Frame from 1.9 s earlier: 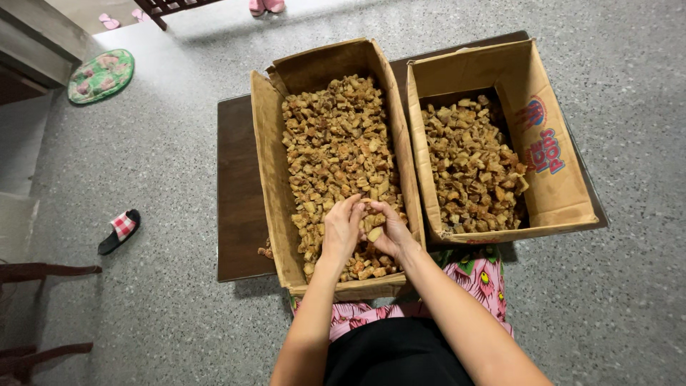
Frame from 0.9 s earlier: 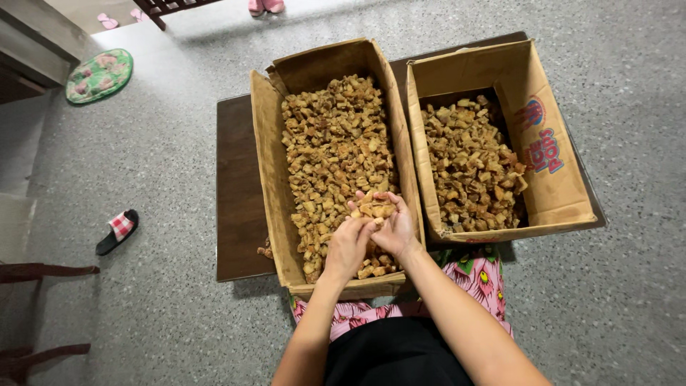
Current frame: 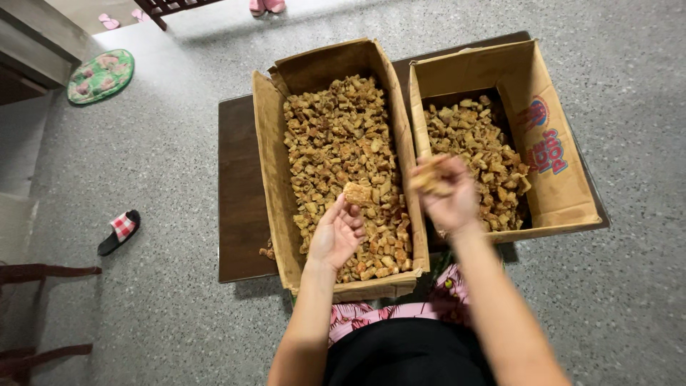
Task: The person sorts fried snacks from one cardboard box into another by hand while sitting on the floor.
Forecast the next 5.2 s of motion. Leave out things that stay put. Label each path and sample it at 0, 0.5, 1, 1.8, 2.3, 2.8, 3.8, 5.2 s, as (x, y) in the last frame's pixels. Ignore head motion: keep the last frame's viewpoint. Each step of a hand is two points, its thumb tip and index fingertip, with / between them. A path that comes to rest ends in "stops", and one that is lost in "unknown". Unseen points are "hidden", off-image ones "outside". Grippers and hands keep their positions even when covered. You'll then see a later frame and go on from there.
large fried snack piece: (358, 194) (364, 198) (355, 213) hidden hidden (371, 217) hidden (424, 160)
left hand: (339, 196)/(349, 205) (347, 202)/(354, 206) (342, 208)/(345, 207) (359, 204)/(355, 215) (364, 206)/(370, 217) (360, 206)/(367, 220) (369, 206)/(368, 217) (316, 219)/(308, 211)
right hand: (451, 158)/(435, 164) (434, 156)/(432, 160) (359, 216)/(357, 203) (366, 201)/(361, 212) (372, 204)/(372, 217) (376, 206)/(370, 215) (375, 196)/(371, 211) (438, 140)/(431, 144)

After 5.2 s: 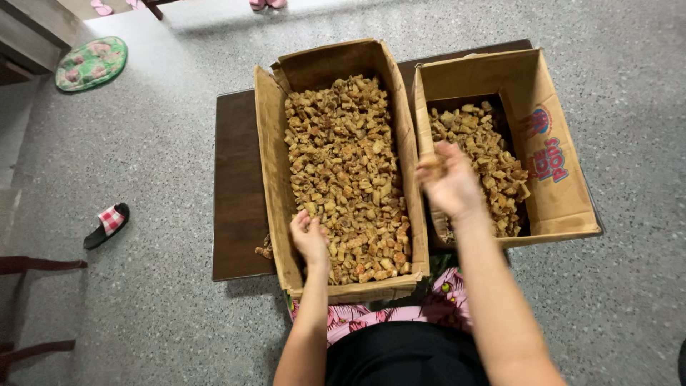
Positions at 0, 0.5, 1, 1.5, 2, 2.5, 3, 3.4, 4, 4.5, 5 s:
handful of fried snack pieces: hidden hidden hidden hidden (347, 222) (367, 213) (375, 216) (376, 224) (379, 216) (374, 216) (373, 217)
left hand: (316, 218)/(308, 209) (362, 217)/(359, 196) (399, 255)/(399, 226) (397, 258)/(389, 239) (363, 240)/(351, 212) (329, 211)/(328, 195) (336, 210)/(340, 206) (368, 219)/(365, 212) (383, 224)/(379, 221) (357, 202)/(362, 191) (349, 193)/(359, 182)
right hand: (443, 142)/(436, 146) (413, 156)/(422, 140) (384, 190)/(381, 186) (383, 195)/(380, 191) (381, 192)/(373, 190) (388, 194)/(365, 196) (384, 198)/(359, 193) (393, 193)/(350, 203) (391, 200)/(372, 204) (397, 192)/(364, 194) (387, 193)/(363, 199)

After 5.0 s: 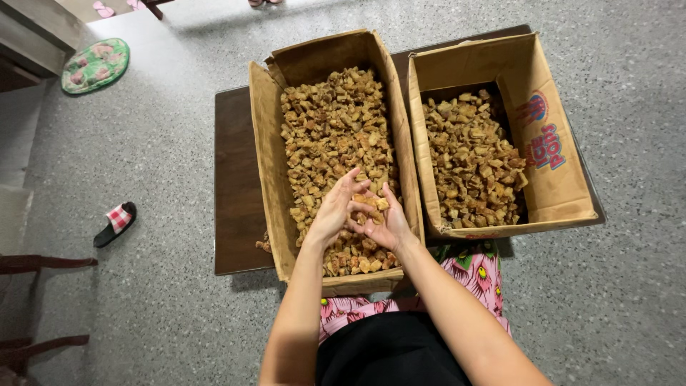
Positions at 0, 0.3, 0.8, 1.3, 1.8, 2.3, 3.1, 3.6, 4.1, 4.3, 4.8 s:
handful of fried snack pieces: (372, 206) (371, 205) (376, 207) (379, 208) (379, 205) (377, 205) (374, 210) (387, 204) (385, 202) stops
left hand: (347, 181)/(357, 171) (335, 180)/(347, 171) (364, 195)/(356, 173) (339, 227)/(317, 203) (366, 255)/(356, 239) (355, 199)/(363, 195) (358, 193)/(359, 168) (322, 205)/(324, 197) (361, 213)/(336, 186) (353, 220)/(347, 190) (307, 190)/(331, 189)
right hand: (386, 181)/(361, 188) (392, 185)/(362, 183) (394, 184)/(363, 183) (381, 191)/(376, 184) (408, 183)/(376, 181) (396, 186)/(369, 181) (384, 187)/(361, 184) (402, 183)/(388, 190) (400, 183)/(388, 188) (400, 184)/(382, 182) (400, 181)/(374, 175)

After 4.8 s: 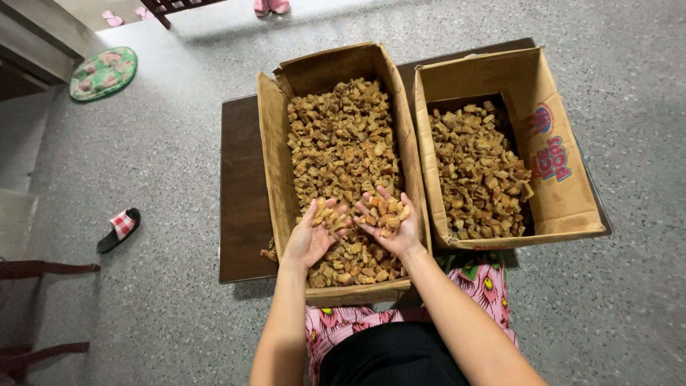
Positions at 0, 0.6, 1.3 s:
handful of fried snack pieces: (385, 213) (381, 218) (451, 171)
small handful of fried snack pieces: (330, 218) (363, 213) (340, 218)
left hand: (311, 201)/(335, 200) (364, 190)/(377, 189) (338, 217)/(343, 205)
right hand: (404, 193)/(378, 186) (395, 196)/(370, 195) (474, 142)/(445, 144)

